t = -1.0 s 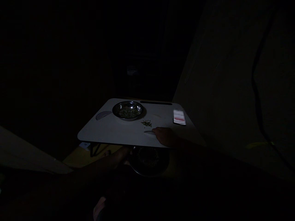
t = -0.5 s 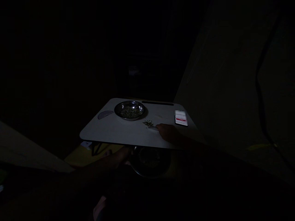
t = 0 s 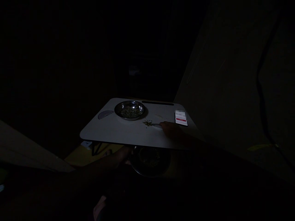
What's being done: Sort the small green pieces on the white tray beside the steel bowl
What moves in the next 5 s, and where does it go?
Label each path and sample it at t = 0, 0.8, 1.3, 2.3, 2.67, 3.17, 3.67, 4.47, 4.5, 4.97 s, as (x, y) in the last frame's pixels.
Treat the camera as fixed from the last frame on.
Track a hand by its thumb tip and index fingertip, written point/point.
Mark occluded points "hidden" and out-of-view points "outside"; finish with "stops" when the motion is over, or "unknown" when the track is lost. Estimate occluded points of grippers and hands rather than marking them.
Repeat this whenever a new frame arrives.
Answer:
small knife: (157, 125) (156, 124) (157, 125) (155, 128) (154, 130) (151, 133) (146, 140) (144, 145) (144, 144) (154, 128)
right hand: (164, 128)/(160, 125) (162, 127)/(158, 124) (163, 128)/(159, 125) (160, 130)/(156, 127) (160, 132)/(156, 130) (158, 137)/(153, 135) (153, 143)/(149, 142) (151, 148)/(146, 146) (152, 147)/(147, 145) (160, 131)/(156, 128)

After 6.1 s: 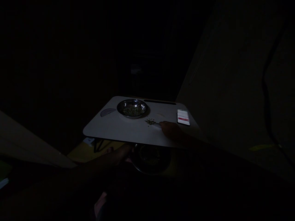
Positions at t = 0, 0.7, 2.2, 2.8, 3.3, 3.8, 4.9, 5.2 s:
small knife: (157, 125) (157, 125) (156, 125) (155, 127) (149, 137) (149, 136) (150, 130) (147, 137)
right hand: (163, 127)/(160, 125) (163, 128)/(159, 124) (162, 128)/(157, 124) (160, 131)/(156, 128) (156, 141)/(152, 139) (156, 140)/(152, 138) (156, 133)/(152, 132) (155, 141)/(150, 139)

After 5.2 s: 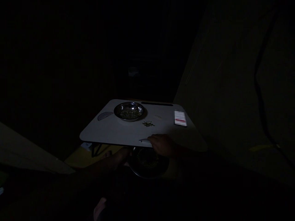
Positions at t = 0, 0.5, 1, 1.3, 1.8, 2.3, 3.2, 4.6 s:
small knife: (145, 140) (146, 146) (160, 126) (160, 126) (160, 124) (159, 124) (155, 130) (154, 128)
right hand: (152, 144)/(148, 141) (153, 148)/(149, 146) (165, 129)/(163, 128) (165, 128)/(163, 127) (165, 126)/(163, 126) (164, 127)/(162, 125) (161, 133)/(158, 131) (160, 131)/(157, 129)

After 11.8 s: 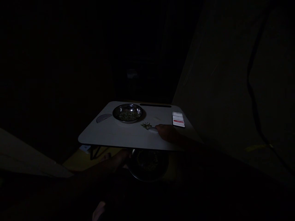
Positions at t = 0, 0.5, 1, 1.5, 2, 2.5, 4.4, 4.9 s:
small knife: (153, 128) (153, 128) (152, 129) (152, 131) (151, 131) (148, 135) (154, 128) (153, 128)
right hand: (160, 131)/(156, 129) (159, 131)/(155, 128) (159, 132)/(155, 130) (158, 134)/(154, 132) (158, 134)/(154, 133) (154, 137)/(151, 136) (159, 131)/(157, 130) (158, 130)/(156, 129)

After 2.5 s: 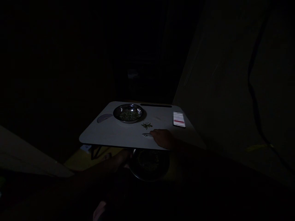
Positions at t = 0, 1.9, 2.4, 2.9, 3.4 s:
small knife: (148, 134) (154, 128) stops
right hand: (155, 137)/(151, 136) (159, 131)/(157, 130) (158, 130)/(157, 129) (157, 130)/(155, 129) (159, 130)/(155, 128)

